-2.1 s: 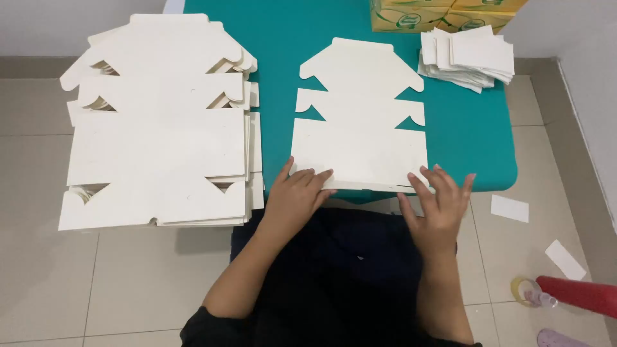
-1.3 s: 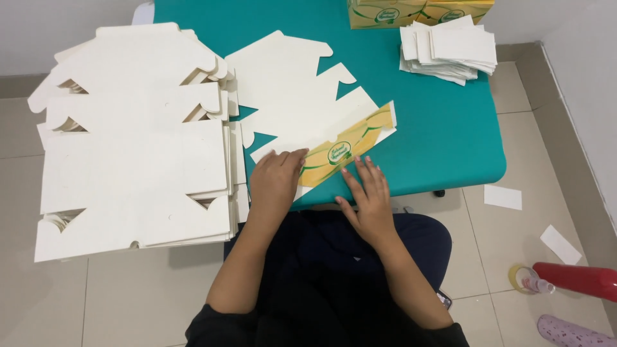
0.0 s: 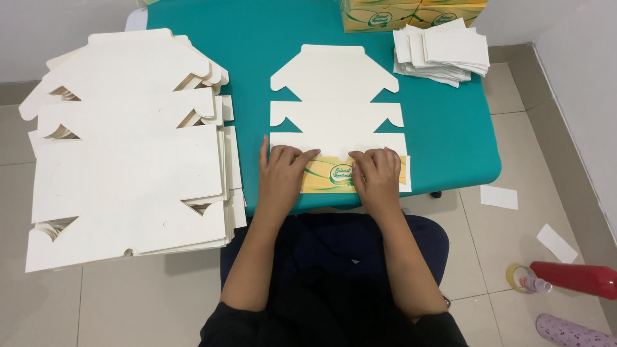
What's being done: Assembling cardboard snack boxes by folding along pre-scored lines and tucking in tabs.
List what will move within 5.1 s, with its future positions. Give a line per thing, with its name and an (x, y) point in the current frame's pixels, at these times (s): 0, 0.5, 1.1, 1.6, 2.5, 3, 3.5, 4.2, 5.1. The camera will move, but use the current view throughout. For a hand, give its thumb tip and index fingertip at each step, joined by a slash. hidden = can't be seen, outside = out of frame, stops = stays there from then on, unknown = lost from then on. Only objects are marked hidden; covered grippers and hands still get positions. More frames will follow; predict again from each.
white and yellow cardboard box blank: (337, 125) (335, 122) (337, 126) (337, 123) (336, 122) (336, 121) (335, 125) (341, 143) (346, 135)
left hand: (306, 162)/(318, 151) (353, 215)/(345, 170) (344, 210)/(338, 166) (348, 207)/(345, 165) (315, 213)/(298, 162) (314, 208)/(297, 162) (316, 212)/(297, 167) (352, 235)/(353, 203) (344, 209)/(332, 166)
right hand: (354, 162)/(351, 154) (353, 157)/(349, 151) (339, 192)/(339, 165) (379, 185)/(396, 159) (360, 190)/(370, 160) (323, 204)/(311, 174) (365, 189)/(369, 159) (399, 162)/(395, 159) (347, 180)/(341, 174)

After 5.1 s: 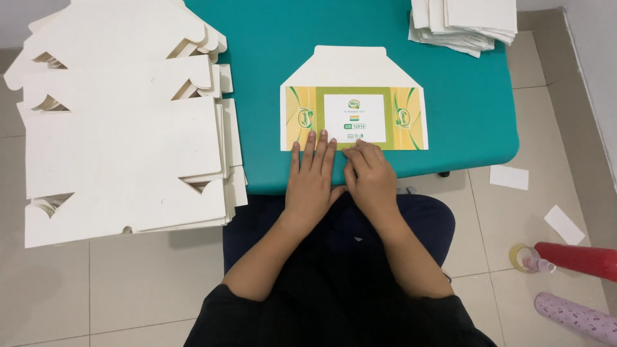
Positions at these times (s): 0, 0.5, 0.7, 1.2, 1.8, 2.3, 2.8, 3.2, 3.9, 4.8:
white and yellow cardboard box blank: (353, 108) (355, 107) (352, 106) (355, 103) (355, 104) (356, 106) (379, 119) (359, 112) stops
left hand: (348, 187)/(337, 142) (348, 186)/(344, 148) (351, 185)/(346, 146) (341, 185)/(335, 144) (314, 142)/(272, 113) (329, 156)/(300, 129) (320, 144)/(305, 131) (319, 138)/(281, 108) (348, 208)/(340, 165) (329, 207)/(310, 172)
right hand: (352, 158)/(345, 150) (400, 150)/(391, 153) (380, 150)/(372, 151) (349, 158)/(348, 145) (347, 159)/(346, 146) (347, 162)/(344, 148) (343, 181)/(355, 155) (337, 165)/(355, 134) (396, 165)/(396, 164) (373, 172)/(369, 164)

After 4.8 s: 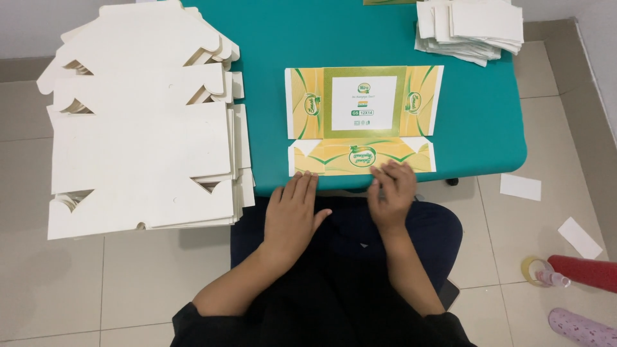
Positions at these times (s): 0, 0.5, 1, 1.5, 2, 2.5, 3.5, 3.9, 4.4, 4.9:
white and yellow cardboard box blank: (362, 120) (361, 119) (361, 120) (364, 121) (367, 117) (503, 118) (384, 124) stops
left hand: (331, 210)/(314, 175) (337, 205)/(315, 175) (317, 194)/(318, 174) (326, 210)/(318, 177) (331, 221)/(321, 180) (335, 215)/(338, 203) (306, 180)/(305, 171) (305, 161)/(308, 153) (321, 184)/(322, 162) (330, 182)/(322, 163)
right hand: (375, 177)/(371, 168) (358, 179)/(355, 172) (327, 181)/(322, 172) (412, 179)/(409, 171) (430, 111)/(430, 107) (527, 203)/(538, 182) (343, 206)/(344, 169) (316, 189)/(322, 160) (324, 188)/(327, 161) (329, 191)/(329, 163)

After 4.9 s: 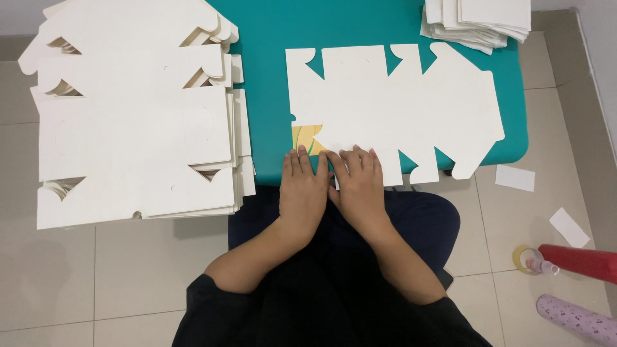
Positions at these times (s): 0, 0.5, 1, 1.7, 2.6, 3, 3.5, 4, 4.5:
white and yellow cardboard box blank: (389, 113) (389, 113) (390, 111) (385, 110) (387, 111) (388, 111) (386, 105) (376, 105) (372, 106)
left hand: (329, 171)/(321, 151) (333, 173)/(320, 152) (337, 171)/(320, 152) (319, 172)/(326, 150) (320, 171)/(326, 150) (344, 184)/(329, 159) (396, 194)/(392, 148) (394, 189)/(383, 147) (394, 186)/(385, 146)
right hand: (328, 181)/(328, 152) (333, 185)/(327, 151) (362, 182)/(356, 153) (332, 161)/(330, 148) (354, 155)/(353, 146) (377, 161)/(379, 147) (409, 184)/(410, 157) (406, 138)/(436, 122) (399, 138)/(411, 125)

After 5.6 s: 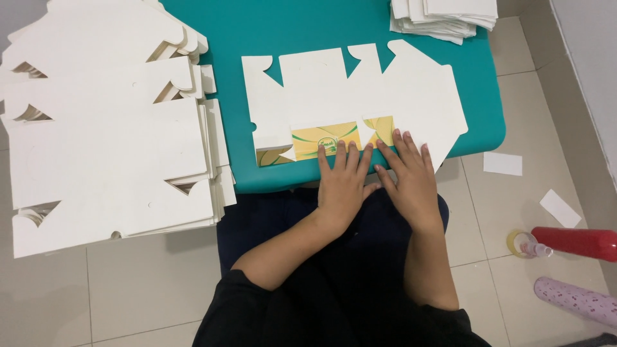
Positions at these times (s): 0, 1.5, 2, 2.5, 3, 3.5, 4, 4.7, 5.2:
white and yellow cardboard box blank: (352, 108) (354, 101) (358, 100) (331, 91) (300, 95) (308, 82) (307, 78) (306, 76) (318, 102)
left hand: (379, 185)/(370, 145) (390, 206)/(376, 144) (392, 194)/(385, 144) (356, 187)/(347, 145) (323, 203)/(311, 160) (329, 172)/(321, 146) (328, 171)/(319, 147) (327, 173)/(318, 149) (324, 194)/(339, 179)
right hand: (375, 169)/(377, 142) (395, 156)/(400, 141) (428, 137)/(445, 120) (389, 176)/(382, 169) (327, 198)/(321, 183) (326, 172)/(320, 151) (345, 160)/(360, 131) (354, 175)/(353, 136) (366, 192)/(355, 163)

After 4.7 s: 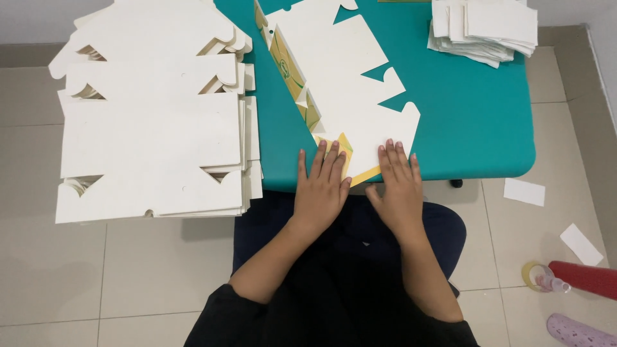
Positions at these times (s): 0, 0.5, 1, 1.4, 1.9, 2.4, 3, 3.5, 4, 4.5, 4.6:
white and yellow cardboard box blank: (340, 85) (349, 110) (383, 172) (394, 157) (405, 146) (400, 129) stops
left hand: (351, 178)/(344, 154) (346, 199)/(362, 185) (326, 233)/(331, 203) (319, 190)/(273, 154) (318, 165)/(308, 127) (317, 176)/(303, 147) (330, 182)/(315, 152) (316, 189)/(314, 154) (332, 199)/(340, 154) (343, 206)/(342, 154) (349, 209)/(347, 156)
right hand: (376, 184)/(379, 146) (386, 201)/(379, 171) (396, 246)/(394, 231) (388, 214)/(385, 206) (371, 195)/(360, 183) (343, 153)/(358, 126) (331, 158)/(333, 143) (326, 190)/(326, 158) (334, 195)/(347, 158) (349, 205)/(349, 157) (353, 203)/(349, 158)

